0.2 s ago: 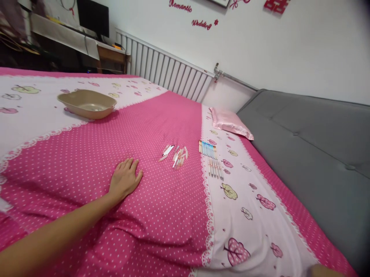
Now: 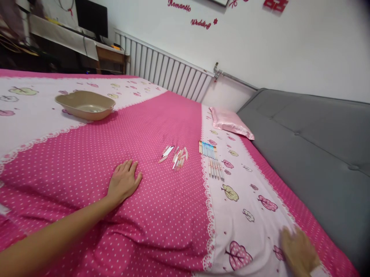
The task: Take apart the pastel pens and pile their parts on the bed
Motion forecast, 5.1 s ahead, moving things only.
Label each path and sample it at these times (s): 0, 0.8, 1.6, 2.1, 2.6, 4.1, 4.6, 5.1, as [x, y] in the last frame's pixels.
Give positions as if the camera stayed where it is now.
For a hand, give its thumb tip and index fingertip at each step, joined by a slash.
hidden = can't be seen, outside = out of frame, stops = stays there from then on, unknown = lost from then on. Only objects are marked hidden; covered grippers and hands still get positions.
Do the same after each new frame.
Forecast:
translucent pink pen front barrel: [163, 159] [163, 159] [163, 159] [163, 159] hidden [177, 147] stops
white pen refill: [175, 162] [175, 162] [175, 162] [174, 162] [176, 159] [191, 135] [190, 136] [188, 136]
left hand: [140, 173]/[136, 162] [145, 165]/[142, 159] [168, 145]/[168, 144] [167, 151]/[168, 151] [165, 161]/[162, 161] [177, 148]/[179, 148] stops

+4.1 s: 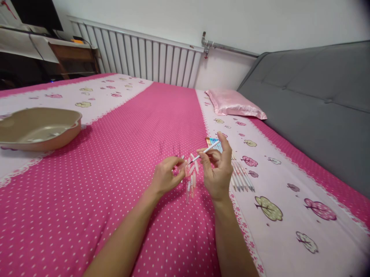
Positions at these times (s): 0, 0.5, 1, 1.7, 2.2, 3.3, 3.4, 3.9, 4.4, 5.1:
translucent pink pen front barrel: [183, 165] [182, 165] [183, 165] [184, 165] [174, 159] [167, 156] [167, 156] [168, 156] [171, 156] [177, 161]
white pen refill: [205, 152] [203, 152] [199, 153] [193, 153] [176, 149] [167, 146] [167, 146] [168, 147] [171, 147] [181, 153]
translucent pink pen rear barrel: hidden hidden hidden hidden hidden hidden hidden [182, 159] [182, 153] [204, 145]
left hand: [183, 167]/[185, 166] [183, 168]/[186, 167] [183, 169]/[186, 169] [185, 168]/[187, 167] [176, 160]/[177, 160] [169, 157]/[170, 157] [169, 157]/[170, 157] [170, 157]/[171, 158] [173, 158]/[174, 158] [180, 162]/[181, 163]
right hand: [203, 154]/[218, 133] [202, 154]/[215, 134] [198, 155]/[207, 135] [191, 157]/[193, 140] [207, 165]/[206, 156] [182, 166]/[179, 160] [178, 169]/[175, 164] [184, 165]/[182, 163] [187, 157]/[189, 158] [200, 152]/[200, 152]

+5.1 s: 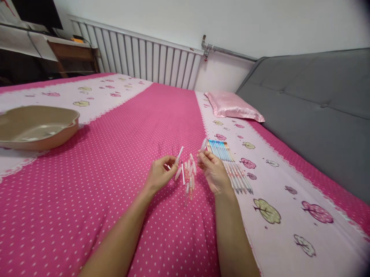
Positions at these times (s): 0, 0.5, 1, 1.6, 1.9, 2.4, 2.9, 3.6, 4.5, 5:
translucent pink pen front barrel: [176, 162] [184, 169] [185, 170] [186, 169] stops
white pen refill: [180, 154] [190, 163] [191, 163] hidden hidden hidden hidden hidden hidden hidden
translucent pink pen rear barrel: [203, 146] [215, 146] [208, 146] [198, 150] stops
left hand: [179, 163]/[179, 165] [187, 171]/[187, 172] [187, 172]/[188, 174] [188, 171]/[189, 174] [188, 171]/[189, 173] [188, 171]/[189, 175] [188, 172]/[189, 174] [191, 174]/[191, 173] stops
right hand: [199, 154]/[199, 153] [208, 151]/[222, 135] [201, 154]/[216, 132] [195, 157]/[204, 134] [193, 158]/[201, 135] [194, 159]/[201, 135] [192, 160]/[200, 137] [189, 161]/[194, 151] [188, 161]/[192, 153] [189, 160]/[194, 149]

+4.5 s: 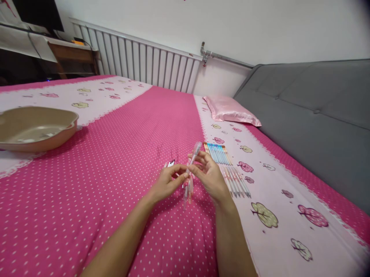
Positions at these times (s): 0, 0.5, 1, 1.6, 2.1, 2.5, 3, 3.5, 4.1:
right hand: [188, 165]/[192, 157] [189, 163]/[194, 153] [196, 160]/[195, 146] [189, 163]/[194, 152] [190, 165]/[193, 153] [194, 161]/[193, 147] [188, 166]/[191, 155] stops

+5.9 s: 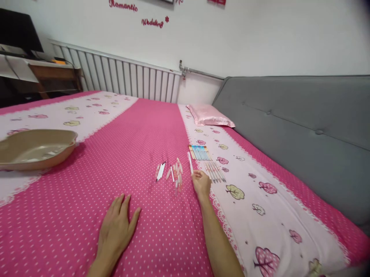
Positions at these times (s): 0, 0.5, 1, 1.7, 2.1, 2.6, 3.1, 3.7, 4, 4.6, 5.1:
translucent pink pen front barrel: [191, 169] [200, 180] [199, 180] [200, 179] hidden hidden hidden hidden hidden hidden hidden
translucent pink pen rear barrel: [189, 158] [198, 169] [197, 170] [198, 170] hidden hidden hidden hidden hidden hidden hidden
right hand: [193, 174]/[193, 172] [204, 186]/[203, 183] [202, 186]/[202, 183] [202, 185]/[203, 182] [207, 184]/[208, 182] [211, 175]/[212, 175] [210, 175]/[211, 177] [208, 177]/[211, 178] [209, 178]/[210, 179] [203, 173]/[204, 172] [181, 171]/[182, 167]

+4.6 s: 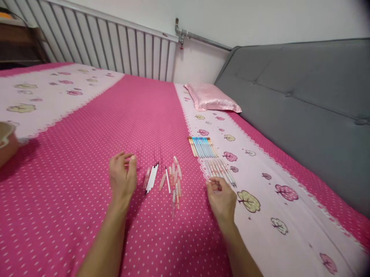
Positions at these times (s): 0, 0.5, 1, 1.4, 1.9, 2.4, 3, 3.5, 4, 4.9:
white pen refill: [168, 180] [168, 180] [168, 180] [168, 178] [184, 174] [193, 166] [190, 166] [186, 166] [194, 161] [204, 162]
translucent pink pen barrel: hidden hidden hidden hidden hidden hidden hidden [161, 171] [166, 171] [171, 175]
left hand: [133, 157]/[134, 155] [150, 179]/[150, 181] [150, 178]/[150, 177] [150, 179]/[149, 177] [148, 183]/[149, 177] [168, 199]/[171, 202] [168, 184]/[164, 185] [165, 177]/[162, 163] [169, 173]/[160, 172] [175, 180]/[164, 177]
right hand: [209, 182]/[209, 179] [177, 176]/[179, 169] [173, 179]/[173, 174] [171, 185]/[172, 179] [182, 179]/[179, 172] [194, 171]/[193, 167] [190, 172]/[189, 165] [187, 173]/[185, 164] [189, 173]/[190, 162] [213, 155]/[212, 147]

